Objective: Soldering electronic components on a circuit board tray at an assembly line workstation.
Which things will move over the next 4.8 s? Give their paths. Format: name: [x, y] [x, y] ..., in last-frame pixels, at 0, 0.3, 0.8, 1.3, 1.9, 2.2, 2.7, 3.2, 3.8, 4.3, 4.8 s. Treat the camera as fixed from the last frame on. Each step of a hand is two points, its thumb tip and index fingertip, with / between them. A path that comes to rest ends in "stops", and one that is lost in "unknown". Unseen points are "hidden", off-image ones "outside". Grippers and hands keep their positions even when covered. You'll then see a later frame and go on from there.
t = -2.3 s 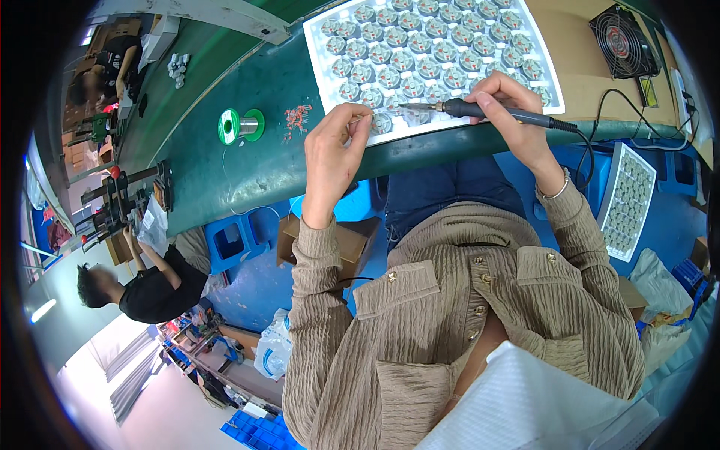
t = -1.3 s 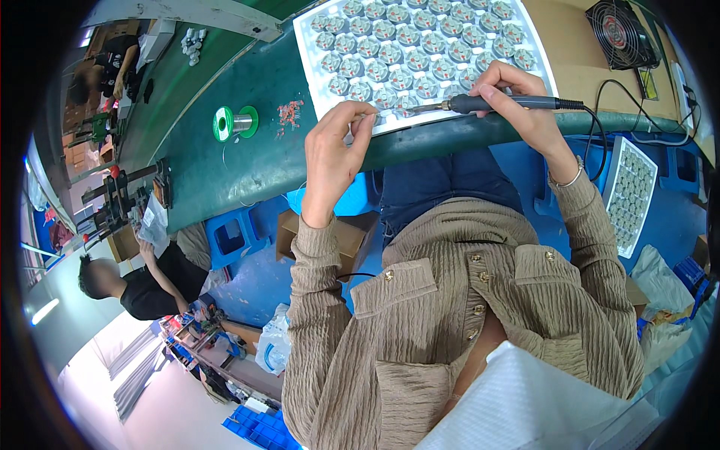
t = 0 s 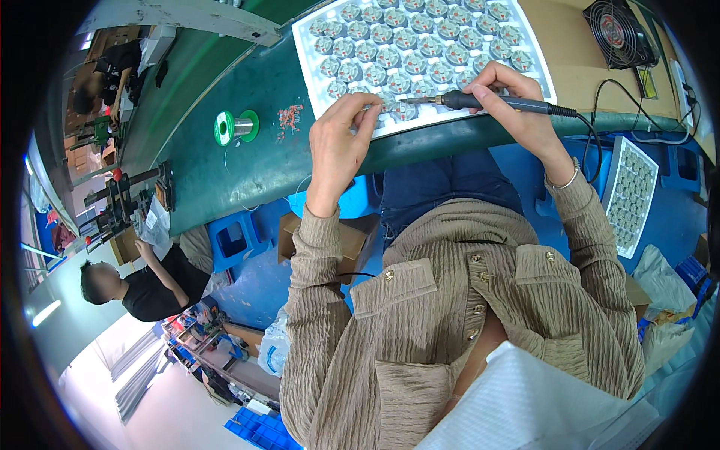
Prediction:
soldering iron: [486, 101] [486, 101] [487, 92] [485, 92] [483, 86] [480, 84] [478, 84] [480, 83] [472, 68] stops
thin solder wire strand: [304, 180] [303, 179] [303, 165] [302, 162] [302, 158] [300, 158] [300, 157] [300, 156] [299, 142] stops
left hand: [374, 113]/[375, 107] [378, 113]/[379, 107] [367, 99]/[370, 88] [379, 99]/[379, 90] [371, 88]/[371, 81] [370, 86]/[368, 79] [372, 85]/[369, 78] [374, 84]/[373, 77] [370, 70]/[368, 64] stops
right hand: [472, 92]/[471, 96] [471, 93]/[471, 97] [474, 83]/[471, 86] [471, 83]/[468, 86] [468, 78]/[466, 80] [464, 77]/[461, 77] [462, 76]/[461, 77] [463, 76]/[463, 78] [453, 58]/[455, 63] stops

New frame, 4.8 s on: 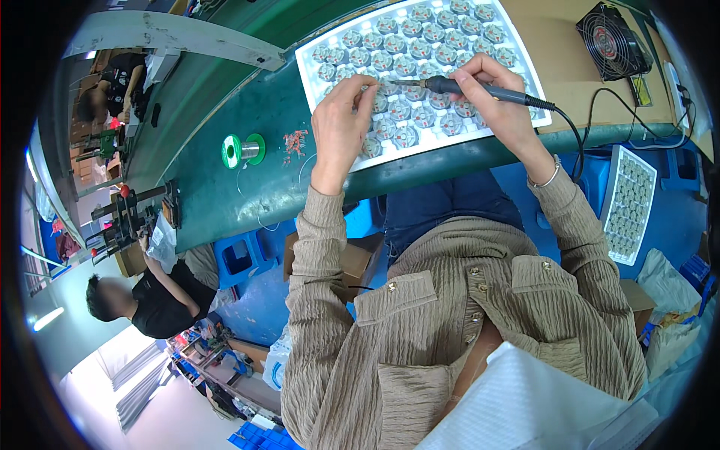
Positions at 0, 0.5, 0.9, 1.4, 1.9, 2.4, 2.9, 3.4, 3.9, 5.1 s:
soldering iron: [471, 89] [462, 85] [462, 89] [441, 93] [462, 76] [470, 73] [459, 71] [476, 69] stops
thin solder wire strand: [306, 162] [307, 156] [309, 154] [310, 178] [292, 235] stops
left hand: [370, 96]/[370, 90] [365, 84]/[363, 78] [371, 86]/[369, 81] [372, 116]/[371, 102] [411, 198]/[415, 194] [353, 185]/[334, 192] [348, 186]/[333, 188] [340, 196]/[328, 190] [351, 213]/[339, 201] [340, 219]/[328, 207]
right hand: [452, 82]/[454, 86] [444, 81]/[446, 82] [443, 85]/[445, 85] [425, 104]/[416, 93] [447, 101]/[445, 90] [456, 87]/[456, 79] [444, 92]/[443, 82] [460, 83]/[460, 73] stops

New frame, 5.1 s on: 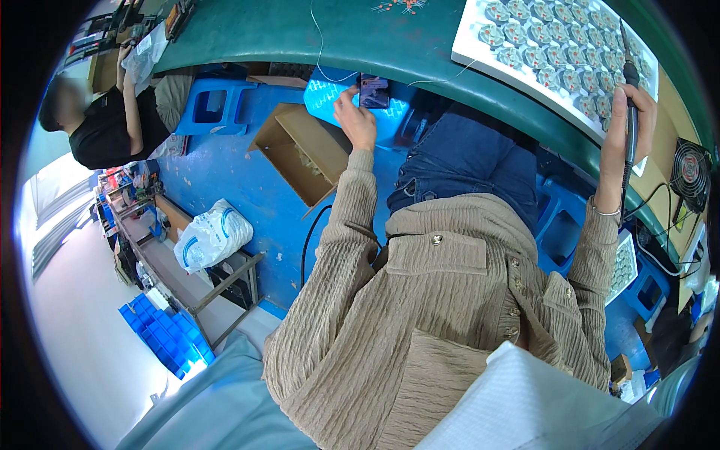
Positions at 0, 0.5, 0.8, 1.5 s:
thin solder wire strand: [356, 74] [356, 74] [357, 78] [371, 67]
left hand: [358, 111]/[355, 92] [283, 28]/[285, 15] outside outside

